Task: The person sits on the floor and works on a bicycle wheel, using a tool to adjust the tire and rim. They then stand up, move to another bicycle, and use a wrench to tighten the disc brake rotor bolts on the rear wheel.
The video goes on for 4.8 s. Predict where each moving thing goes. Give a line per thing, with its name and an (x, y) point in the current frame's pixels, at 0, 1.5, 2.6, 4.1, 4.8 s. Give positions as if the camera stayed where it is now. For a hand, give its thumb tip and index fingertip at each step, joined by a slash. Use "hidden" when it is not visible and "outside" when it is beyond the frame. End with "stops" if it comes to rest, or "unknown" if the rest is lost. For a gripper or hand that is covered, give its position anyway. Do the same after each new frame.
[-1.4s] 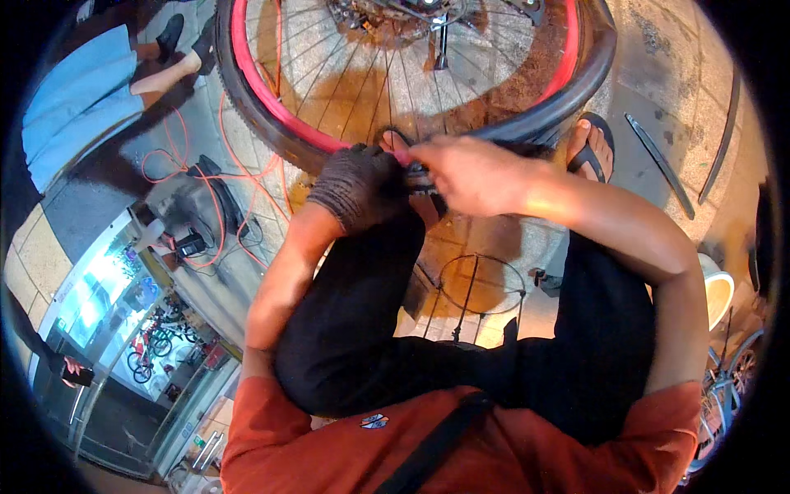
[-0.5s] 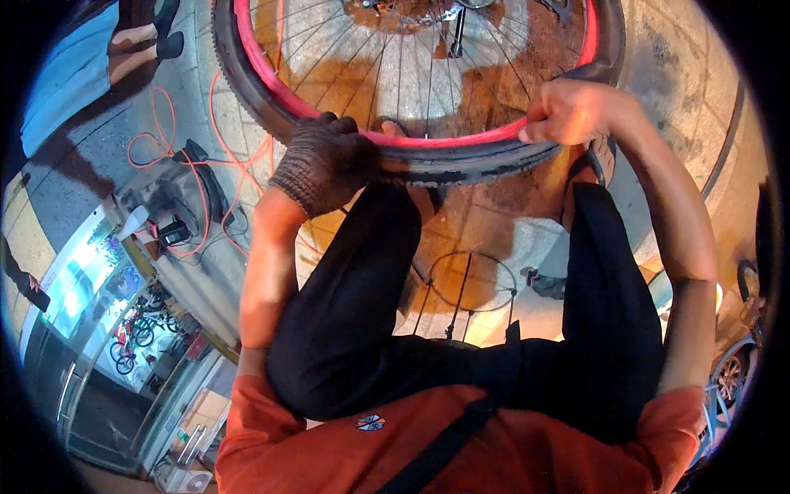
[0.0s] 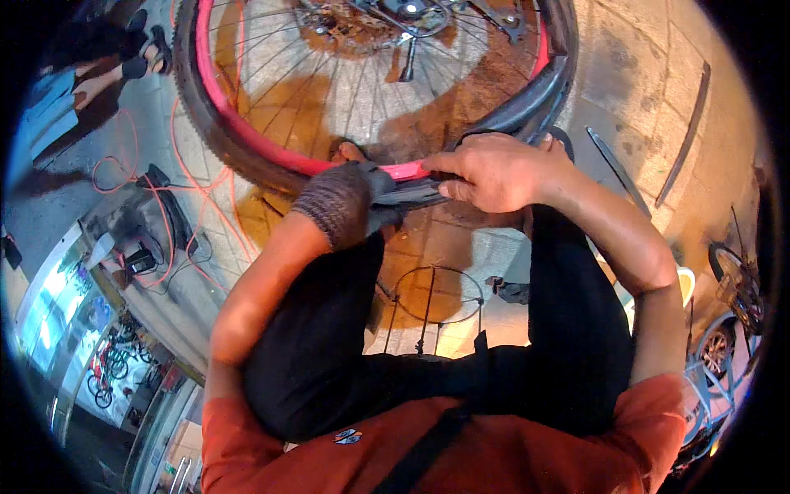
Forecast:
bicycle wheel with red rim and black tire: (370, 27) (392, 14) (393, 29) (370, 23) (361, 29)
black rubber inner tube: (509, 117) (517, 102) (464, 152) hidden hidden
left hand: (396, 224)/(386, 196) (390, 215)/(382, 188) (378, 211)/(365, 189) (332, 144)/(332, 148) (313, 129)/(324, 120)
right hand: (444, 186)/(437, 164) (467, 164)/(461, 153) (524, 153)/(498, 119) (468, 173)/(453, 134) (419, 168)/(431, 156)

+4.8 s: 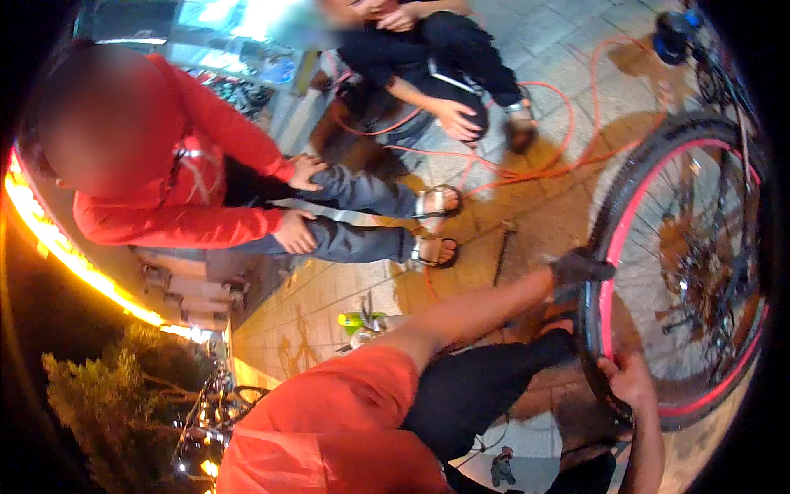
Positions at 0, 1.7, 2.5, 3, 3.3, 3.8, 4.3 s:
bicycle wheel with red rim and black tire: (685, 269) (690, 263) (686, 275) (681, 277) (680, 274) (680, 279) (675, 288)
left hand: (609, 271)/(608, 267) (577, 299)/(589, 289) (581, 265)/(604, 259) (606, 250)/(603, 247) (600, 264)/(603, 254) (596, 285)/(594, 274) (581, 263)/(599, 252)
right hand: (601, 363)/(608, 363) (605, 222)/(607, 246) (599, 328)/(612, 324) (587, 312)/(594, 322) (588, 268)/(599, 285) (602, 222)/(607, 241) (610, 348)/(618, 349)

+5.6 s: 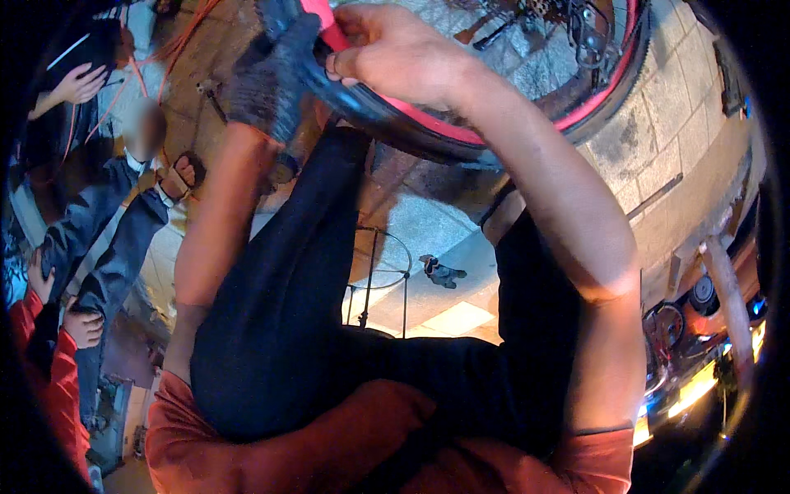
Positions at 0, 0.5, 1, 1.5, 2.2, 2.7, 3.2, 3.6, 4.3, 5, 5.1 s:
bicycle wheel with red rim and black tire: (475, 15) outside outside outside outside (474, 0) (472, 5) outside outside outside outside
long metal tire lever: hidden (577, 212) (576, 212) (596, 197) (445, 227) (478, 185) (489, 133) (493, 129) (487, 121) (379, 207) (379, 207)
left hand: (307, 26)/(318, 28) outside (278, 17)/(295, 17) (346, 59)/(331, 67) (364, 65)/(364, 68) (356, 76)/(353, 72) (359, 81)/(358, 76) (364, 92)/(362, 82) (362, 85)/(354, 75) (377, 97)/(373, 90) (376, 96)/(373, 90)
right hand: (330, 57)/(333, 39) (589, 180)/(594, 179) (572, 210)/(582, 204) (588, 173)/(596, 181) (429, 125)/(423, 157) (441, 130)/(444, 172) (448, 101)/(471, 153) (446, 100)/(473, 153) (437, 101)/(471, 143) (384, 174)/(382, 180) (378, 174)/(376, 177)

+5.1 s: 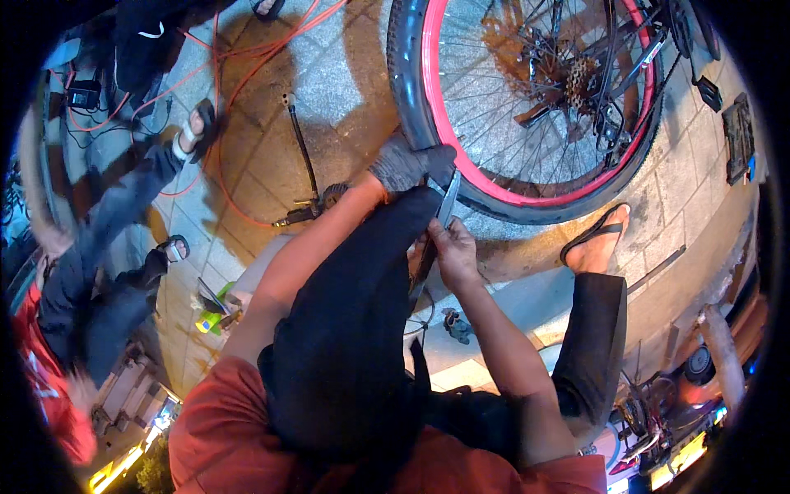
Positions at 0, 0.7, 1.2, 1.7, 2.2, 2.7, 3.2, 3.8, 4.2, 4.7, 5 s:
bicycle wheel with red rim and black tire: (537, 80) (537, 78) (538, 75) (536, 80) (535, 85) (533, 86) (534, 84) (533, 93) (539, 102) (533, 101) (533, 99)
long metal tire lever: (430, 251) (466, 243) (495, 241) (523, 203) (519, 197) (499, 214) (512, 254) (512, 230) (532, 227) (548, 187) (549, 187)
left hand: (447, 153)/(441, 147) (448, 119)/(434, 111) (425, 92)/(426, 99) (444, 126)/(426, 104) (451, 126)/(441, 105) (439, 125)/(426, 110) (445, 111)/(427, 96) (424, 50)/(430, 68) (453, 146)/(442, 146) (446, 151)/(437, 145) (444, 149)/(437, 142)
right hand: (432, 222)/(428, 225) (453, 227)/(462, 228) (480, 219)/(487, 223) (487, 142)/(499, 169) (473, 139)/(471, 151) (477, 149)/(473, 163) (501, 223)/(507, 213) (491, 208)/(510, 196) (503, 203)/(493, 213) (508, 167)/(518, 196) (509, 170)/(520, 196)

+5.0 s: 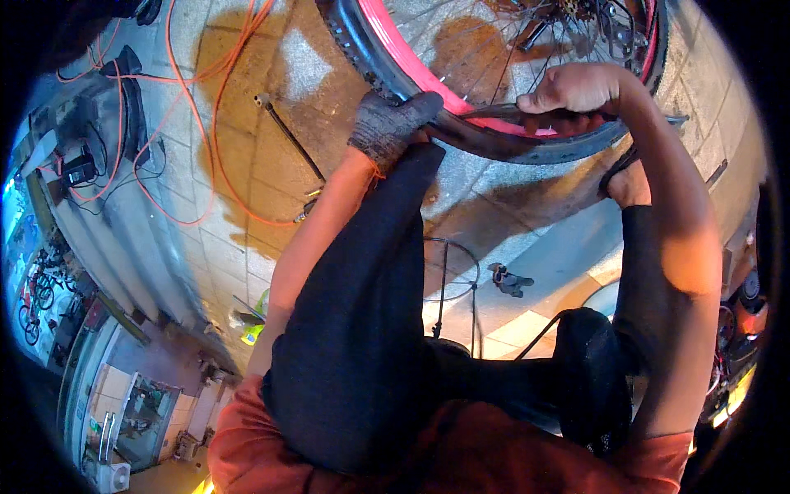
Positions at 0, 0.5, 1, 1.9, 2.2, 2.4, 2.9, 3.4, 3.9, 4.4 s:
bicycle wheel with red rim and black tire: (518, 15) (514, 8) outside (527, 8) (518, 3) outside outside outside outside outside
long metal tire lever: (568, 114) (561, 170) (476, 202) (534, 202) (577, 154) (555, 126) (563, 152) (452, 202) (548, 188) (569, 124)
left hand: (434, 98)/(427, 92) (438, 100)/(431, 98) (423, 73)/(424, 76) (436, 88)/(430, 90) (410, 72)/(404, 74) (428, 84)/(420, 81) (431, 88)/(421, 85) (435, 86)/(420, 82) (441, 88)/(428, 83) (436, 93)/(428, 94)
right hand: (514, 103)/(537, 130) (509, 140)/(521, 168) (459, 176)/(478, 184) (511, 179)/(515, 165) (531, 129)/(536, 124) (512, 120)/(519, 117) (497, 136)/(521, 136) (443, 172)/(447, 182) (514, 154)/(522, 136) (520, 128)/(537, 126)

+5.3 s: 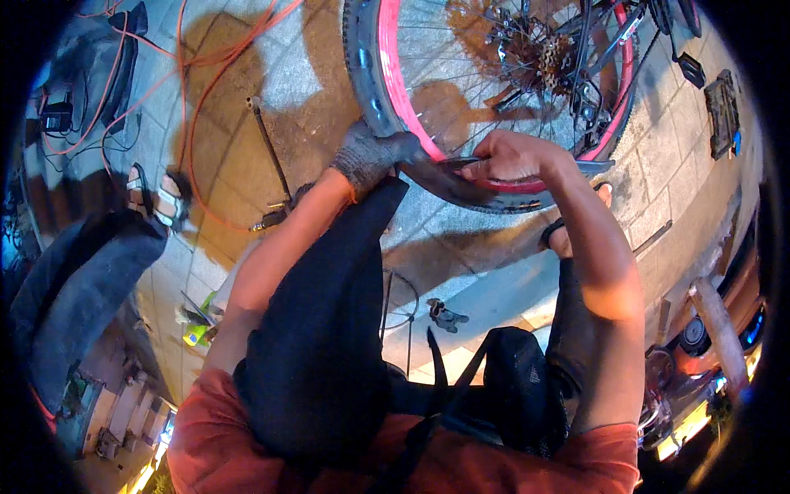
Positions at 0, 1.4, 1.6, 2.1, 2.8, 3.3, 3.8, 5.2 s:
long metal tire lever: (525, 162) (458, 220) (508, 217) (520, 173) (493, 245) (439, 227) (538, 204) (499, 224)
left hand: (414, 137)/(409, 138) (396, 84)/(391, 82) (388, 52)/(380, 53) (407, 125)/(402, 120) (405, 130)/(400, 127) (385, 81)/(381, 87) (421, 126)/(411, 131) (410, 133)/(404, 122)
right hand: (470, 172)/(485, 175) (431, 193)/(448, 190) (476, 189)/(489, 178) (480, 162)/(482, 162) (454, 192)/(451, 211) (412, 191)/(428, 193) (500, 183)/(511, 161) (447, 178)/(465, 201)

